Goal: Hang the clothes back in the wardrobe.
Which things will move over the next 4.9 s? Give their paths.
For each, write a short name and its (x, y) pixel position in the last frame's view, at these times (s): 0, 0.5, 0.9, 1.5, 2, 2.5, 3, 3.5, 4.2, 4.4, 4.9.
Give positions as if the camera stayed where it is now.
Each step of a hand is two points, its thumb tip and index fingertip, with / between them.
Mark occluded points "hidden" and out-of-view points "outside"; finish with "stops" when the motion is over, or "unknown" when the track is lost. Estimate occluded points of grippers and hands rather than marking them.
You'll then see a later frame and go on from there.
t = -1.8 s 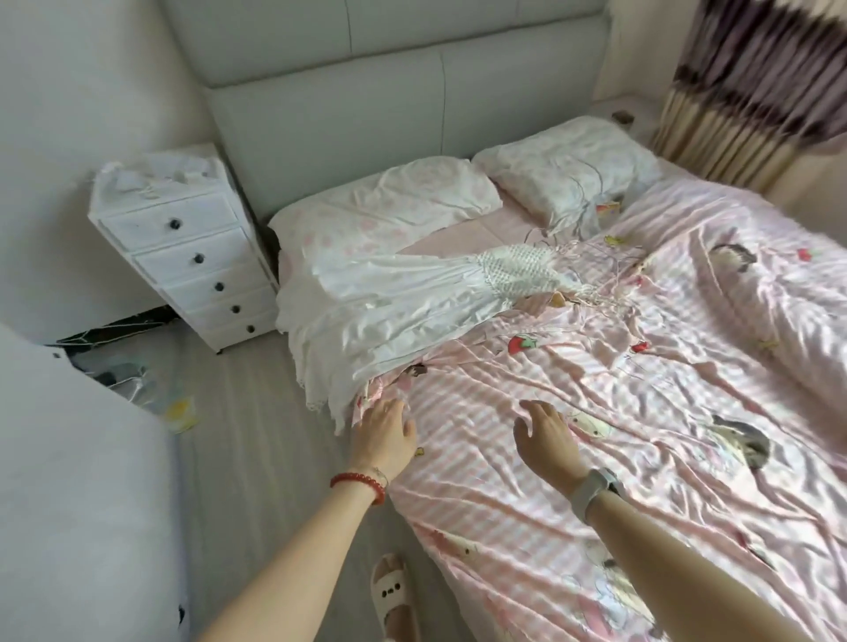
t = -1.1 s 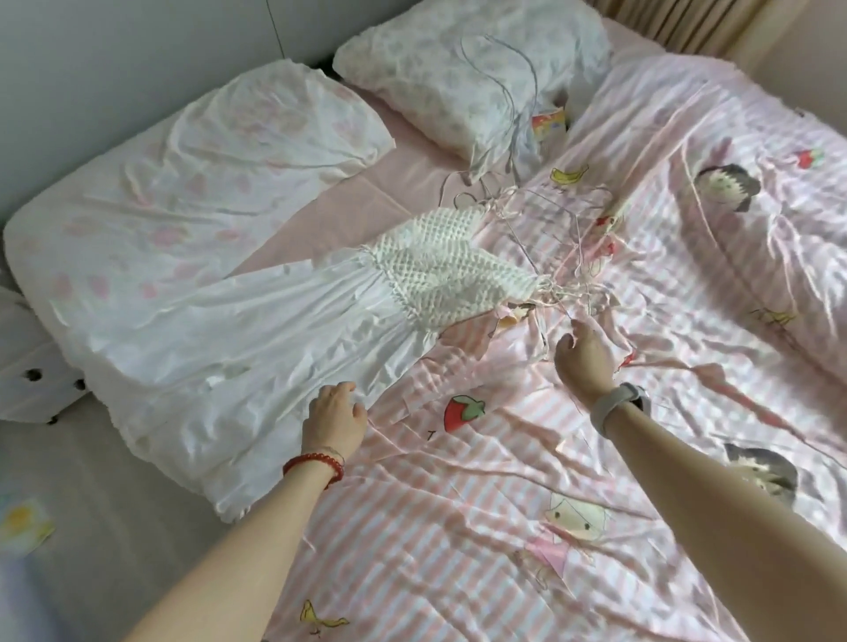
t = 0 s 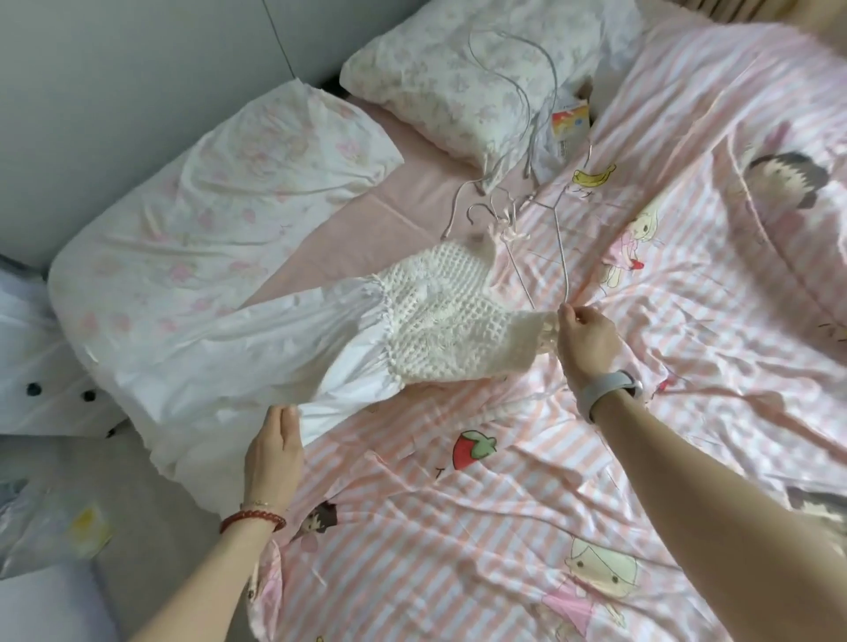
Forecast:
white crochet-top dress on wire hanger: (364, 338) (245, 478) outside outside outside hidden hidden hidden hidden hidden hidden
left hand: (292, 406)/(297, 425) outside unknown
right hand: (571, 304)/(560, 326) (453, 492)/(447, 509) outside outside unknown

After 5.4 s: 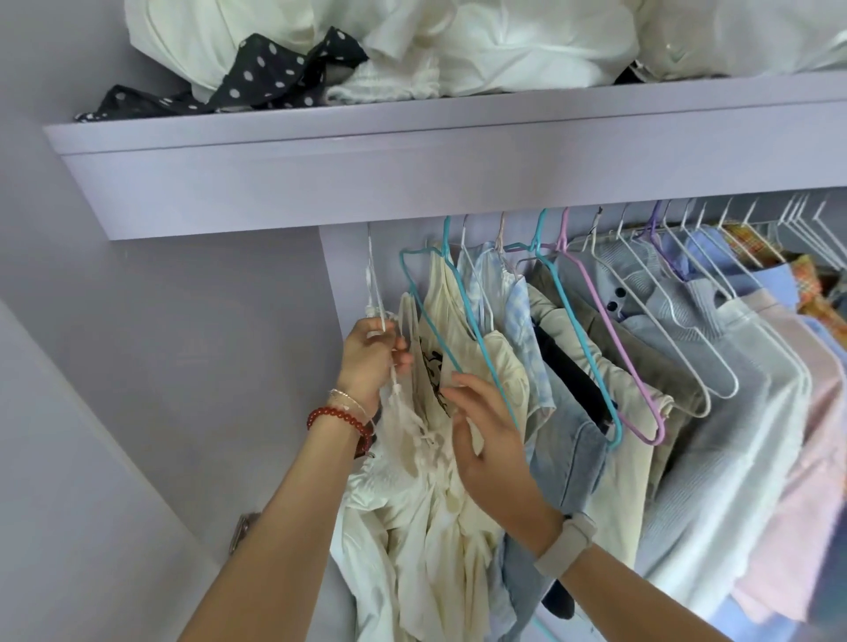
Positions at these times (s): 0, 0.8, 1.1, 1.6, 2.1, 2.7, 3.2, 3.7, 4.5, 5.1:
white crochet-top dress on wire hanger: (384, 510) (359, 491) (351, 494) (360, 512) (369, 485) stops
bunch of cream and blue dresses with teal hanger: (483, 384) (447, 426) (397, 432) (397, 439) (398, 433) (404, 392) stops
light blue jeans on teal hanger: (566, 457) (566, 457) (566, 457) (566, 457) (518, 431) (537, 397) (538, 442) (498, 457) (505, 466) (500, 466)
black trousers on pink hanger: (576, 381) (576, 381) (576, 381) (576, 381) (576, 381) (576, 381) (576, 381) (576, 381) (576, 381) (576, 438)
beige trousers on wire hanger: (626, 437) (626, 437) (626, 437) (626, 437) (626, 437) (626, 437) (626, 437) (552, 446) (573, 395) (573, 395)
olive trousers on wire hanger: (668, 404) (668, 404) (668, 404) (668, 404) (668, 404) (668, 404) (619, 413) (595, 442) (614, 453) (615, 462)
left hand: (387, 331)/(394, 326) (295, 355)/(288, 318) (305, 343)/(304, 321) (361, 332)/(343, 317) (348, 337)/(337, 316) (596, 356)/(580, 318) (524, 361)/(521, 339) (478, 365)/(470, 340) (497, 361)/(478, 337) (521, 357)/(519, 371)
right hand: (458, 410)/(439, 386) (438, 375)/(456, 334) (374, 381)/(382, 335) (382, 384)/(373, 363) (547, 350)/(543, 326) (706, 347)/(702, 345) (665, 343)/(661, 364) (600, 363)/(611, 371) (618, 346)/(599, 351) (596, 346)/(590, 361)

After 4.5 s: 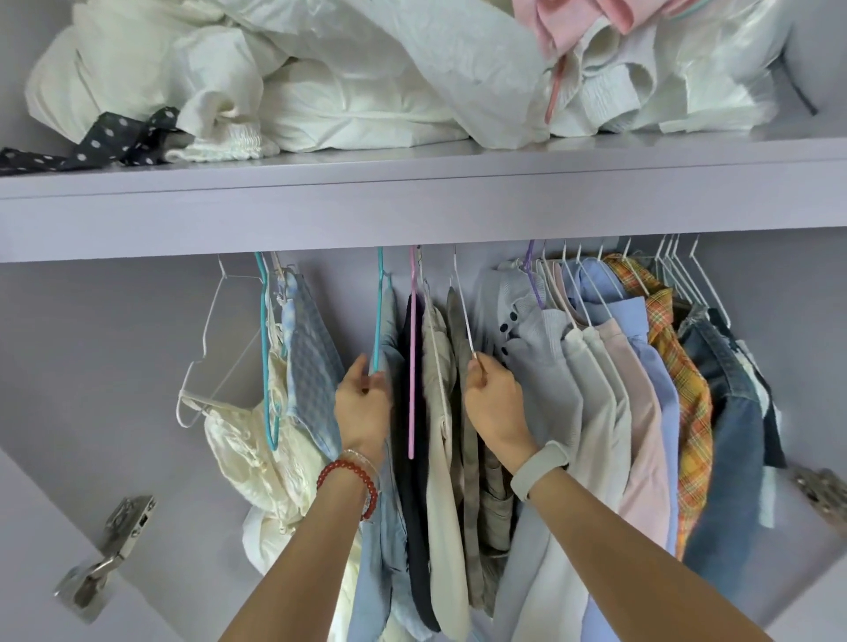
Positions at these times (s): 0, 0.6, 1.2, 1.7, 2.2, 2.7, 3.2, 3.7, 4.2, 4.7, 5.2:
light blue jeans on teal hanger: (384, 470) (376, 470) (386, 415) stops
black trousers on pink hanger: (414, 450) (412, 444) (422, 419) stops
olive trousers on wire hanger: (482, 463) (477, 471) (503, 469) (504, 395) stops
bunch of grey, white, pink and blue shirts: (596, 437) (596, 437) (596, 437) (592, 454) (548, 455) (570, 448) (569, 449) (574, 449) (573, 442) (580, 447) (598, 461)
orange plaid shirt: (688, 410) (688, 410) (688, 410) (688, 410) (688, 410) (638, 435) (614, 449) (610, 451) (600, 449) (605, 444) (604, 464)
left hand: (372, 373)/(362, 351) (385, 370)/(392, 384) (500, 330)/(494, 305) (552, 365)/(538, 341) (511, 367)/(505, 345) (522, 367)/(500, 339) (524, 359)/(503, 331) (556, 345)/(533, 330) (537, 345)/(526, 326) (565, 360)/(572, 328) (628, 350)/(585, 311)
right hand: (474, 364)/(458, 368) (452, 364)/(454, 377) (620, 363)/(613, 343) (599, 369)/(598, 351) (566, 370)/(550, 356) (634, 373)/(628, 352) (600, 363)/(600, 348) (601, 354)/(602, 345) (594, 355)/(580, 365) (621, 353)/(602, 330) (688, 353)/(723, 323)

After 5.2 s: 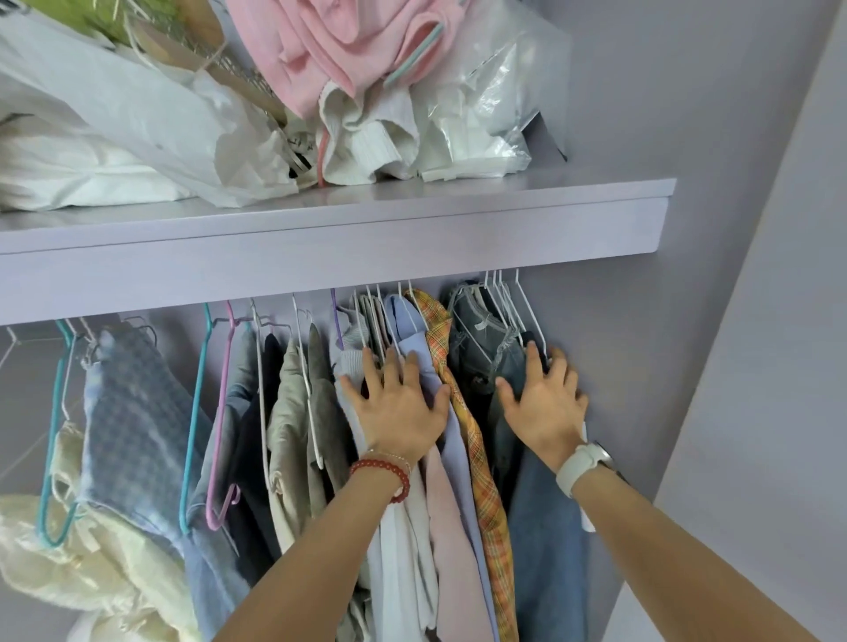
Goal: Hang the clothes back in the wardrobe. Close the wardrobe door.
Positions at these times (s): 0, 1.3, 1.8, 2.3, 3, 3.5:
left hand: (445, 381)/(411, 345) outside/(375, 585) unknown
right hand: (504, 376)/(534, 344) outside/(524, 577) unknown

